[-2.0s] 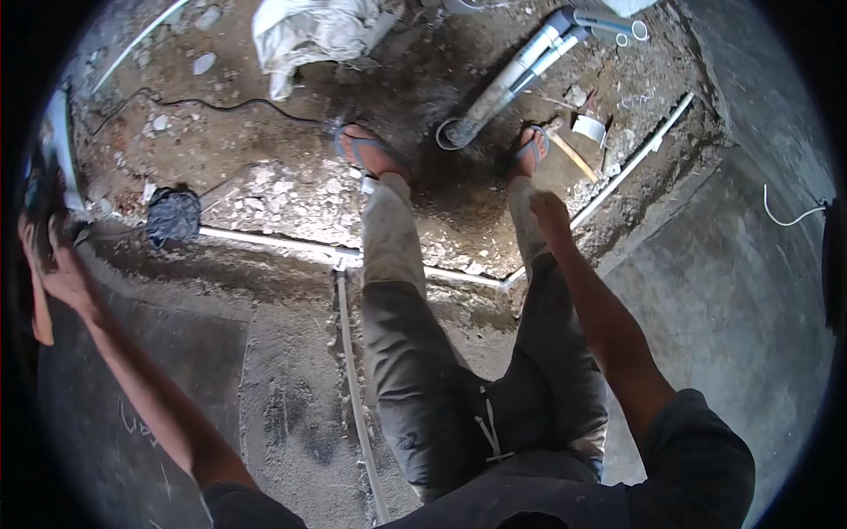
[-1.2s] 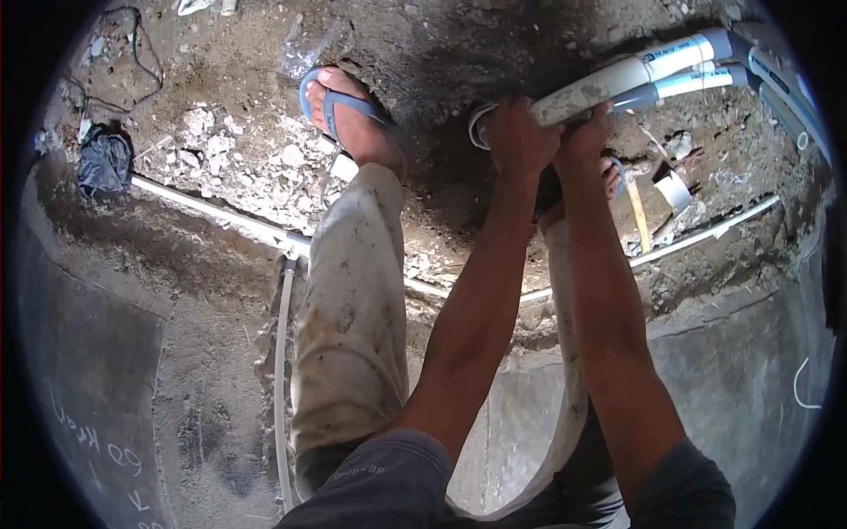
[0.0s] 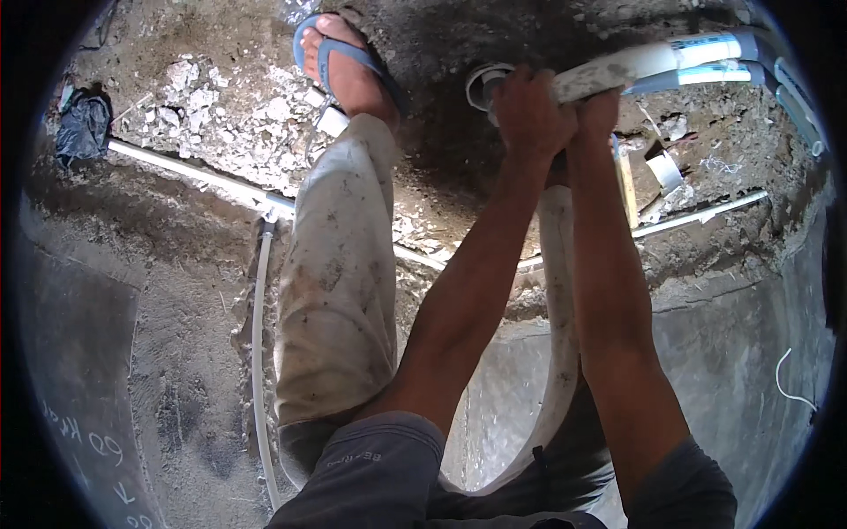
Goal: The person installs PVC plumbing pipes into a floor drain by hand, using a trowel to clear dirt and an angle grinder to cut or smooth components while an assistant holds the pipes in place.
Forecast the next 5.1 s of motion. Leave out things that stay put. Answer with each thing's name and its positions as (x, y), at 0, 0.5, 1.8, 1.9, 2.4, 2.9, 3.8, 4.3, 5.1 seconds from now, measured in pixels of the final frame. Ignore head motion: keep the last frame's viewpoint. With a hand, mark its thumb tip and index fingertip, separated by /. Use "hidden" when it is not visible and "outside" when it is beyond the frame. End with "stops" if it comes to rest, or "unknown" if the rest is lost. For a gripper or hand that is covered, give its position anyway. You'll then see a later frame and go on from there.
wide PVC pipe with grey elbows: (627, 66) (626, 57) (617, 39) (615, 43) (612, 36) (614, 35) (620, 39) (622, 31) (622, 31)
narrow PVC pipe with grey elbows: (651, 83) (640, 74) (633, 56) stops
left hand: (565, 108)/(548, 78) (541, 110)/(523, 67) (490, 85)/(507, 94) (486, 93)/(507, 105) (477, 94)/(487, 100) (479, 94)/(498, 100) (491, 92)/(511, 98) (475, 70)/(478, 88) (464, 42)/(444, 49)
right hand: (620, 84)/(588, 69) (602, 81)/(571, 67) (536, 54)/(562, 73) (522, 75)/(553, 86) (521, 44)/(543, 54) (530, 54)/(545, 58) (524, 61)/(535, 63) (581, 105)/(576, 105) (516, 120)/(514, 114)

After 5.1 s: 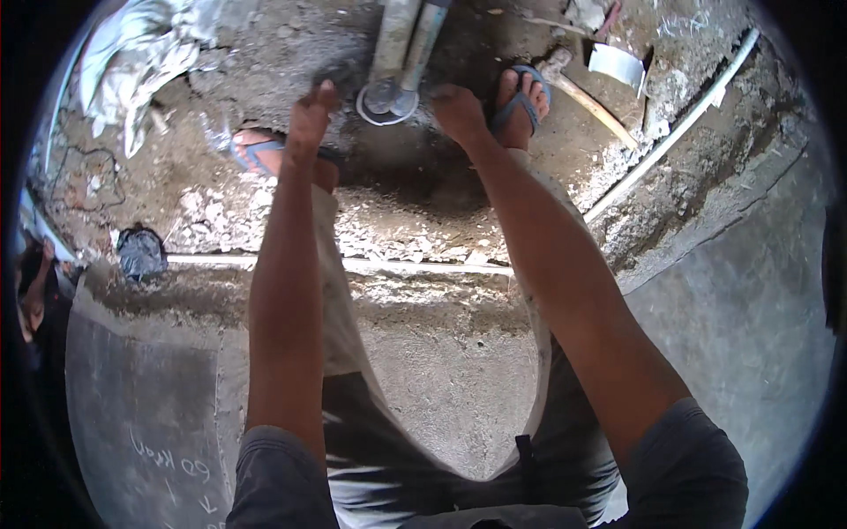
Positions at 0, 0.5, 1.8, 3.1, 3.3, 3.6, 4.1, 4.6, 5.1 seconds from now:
left hand: (331, 84)/(336, 93) (246, 279)/(254, 271) (127, 350)/(127, 340) (206, 9)/outside outside (253, 13)/outside (446, 43)/(455, 25) (429, 30)/(435, 21) (428, 34)/(434, 29)
right hand: (437, 108)/(434, 103) (560, 197)/(547, 189) (392, 420)/(394, 409) (383, 124)/(408, 108) (452, 123)/(489, 119) (534, 145)/(555, 142) (598, 119)/(602, 121) (636, 104)/(636, 105) (649, 106)/(652, 106)

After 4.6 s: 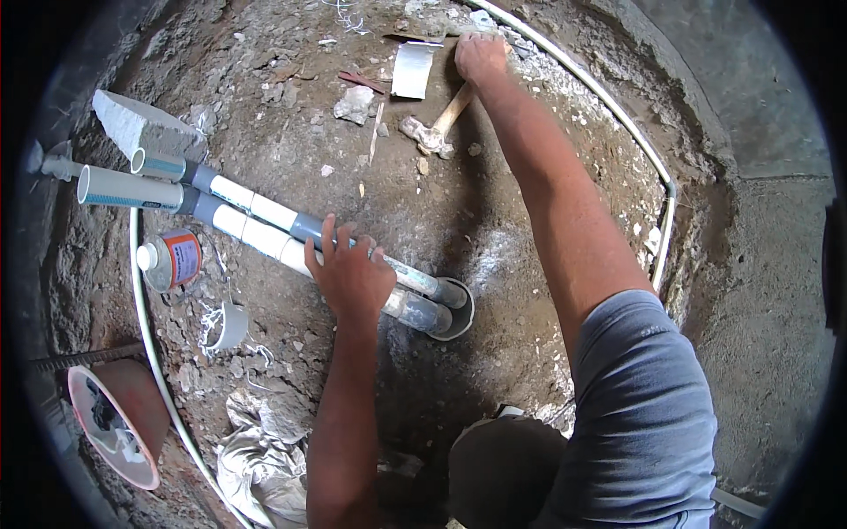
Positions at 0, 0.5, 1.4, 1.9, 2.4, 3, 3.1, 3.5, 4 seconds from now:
metal trowel with wooden handle: (437, 36) (431, 38) (433, 228) (419, 367) (426, 412) (375, 415) (407, 434) (419, 385) (460, 378)
left hand: (378, 253)/(371, 245) (382, 255)/(378, 248) (386, 240)/(371, 227) (203, 348)/(193, 329) (183, 383)/(171, 367) (205, 378)/(193, 368) (197, 386)/(186, 376) (202, 379)/(193, 366) (206, 367)/(197, 352)
right hand: (463, 45)/(468, 45) (463, 32)/(464, 29) (483, 210)/(490, 201) (439, 357)/(446, 339) (436, 403)/(443, 384) (401, 408)/(406, 386) (403, 420)/(407, 401) (421, 373)/(433, 351) (463, 367)/(474, 347)

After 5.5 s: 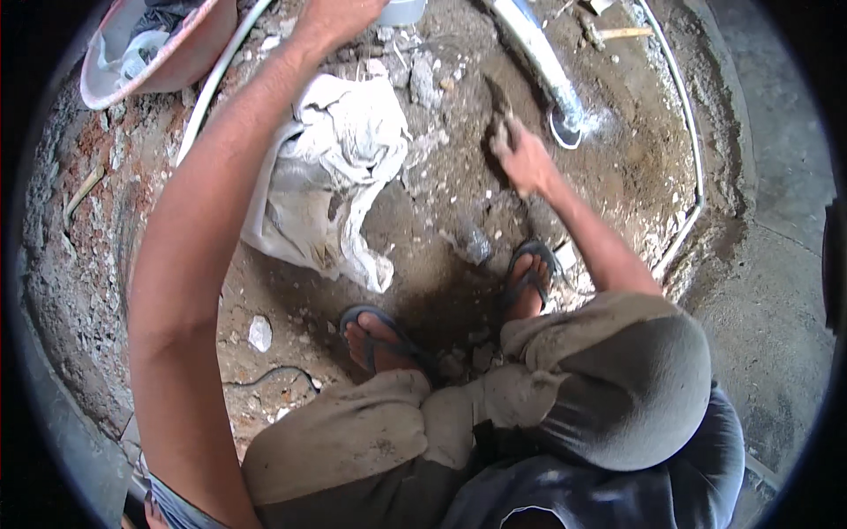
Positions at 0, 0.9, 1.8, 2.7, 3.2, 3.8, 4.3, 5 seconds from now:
metal trowel with wooden handle: (502, 108) (540, 190) (536, 124) (536, 221) (531, 166) (514, 134) (520, 150) (531, 113)
left hand: outside outside (375, 5)/outside (437, 16)/(443, 1) (401, 18)/(407, 1) (430, 41)/(437, 23) (450, 48)/(449, 31) (438, 57)/(433, 43)
right hand: (495, 135)/(505, 119) (551, 195)/(537, 204) (512, 145)/(523, 148) (541, 240)/(551, 235) (533, 189)/(540, 190) (501, 156)/(501, 167) (501, 157)/(494, 170) (501, 123)/(512, 136)

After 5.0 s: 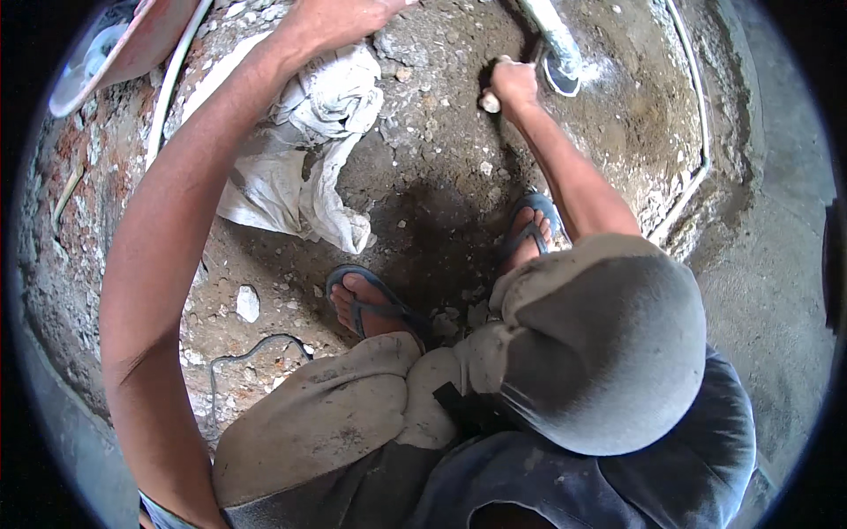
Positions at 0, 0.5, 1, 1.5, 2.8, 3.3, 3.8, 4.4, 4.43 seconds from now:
metal trowel with wooden handle: (513, 58) (542, 98) (598, 131) (626, 158) (578, 105) (544, 153) (606, 107) (626, 143) (627, 145)
left hand: (395, 1)/outside outside outside (355, 12)/(364, 0) (408, 9)/outside outside (277, 156)/(283, 136) (209, 360)/(219, 359) (218, 365)/(225, 364)
right hand: (482, 69)/(495, 82) (483, 124)/(492, 126) (573, 144)/(582, 152) (592, 168)/(598, 167) (541, 119)/(547, 128) (514, 166)/(523, 161) (530, 133)/(535, 132) (609, 148)/(616, 137) (610, 140)/(617, 130)

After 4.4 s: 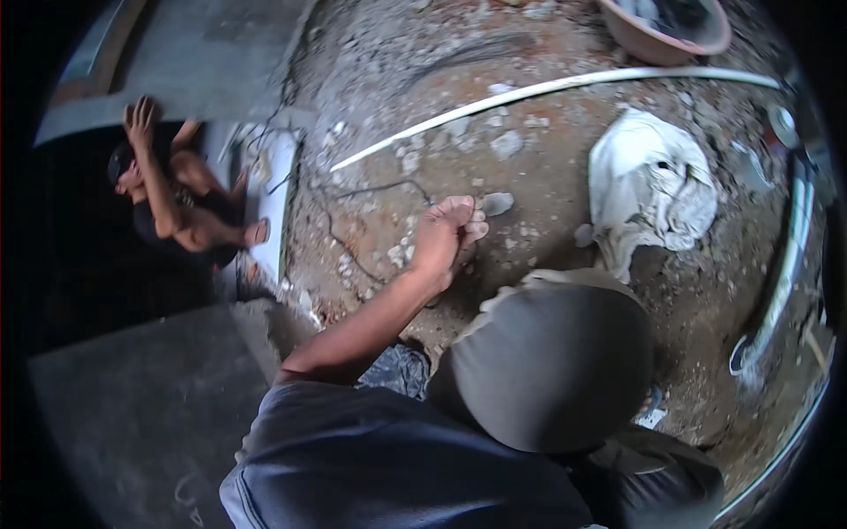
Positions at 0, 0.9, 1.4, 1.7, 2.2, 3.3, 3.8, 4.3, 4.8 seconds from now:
metal trowel with wooden handle: (725, 405) (697, 457) stops
left hand: (460, 205)/(466, 212) (292, 225)/(291, 222) (281, 229)/(276, 225) (275, 242)/(269, 242) (300, 212)/(293, 207) (355, 170)/(353, 158) (341, 207)/(343, 202) (319, 269)/(284, 273) (255, 192)/(237, 190)
right hand: (718, 422)/(727, 422) (731, 429)/(743, 427) (731, 426)/(736, 426) (742, 421)/(746, 420) (774, 342)/(788, 346) (757, 312)/(770, 316) (770, 312)/(784, 318) (792, 343)/(802, 341) (776, 347)/(786, 348)

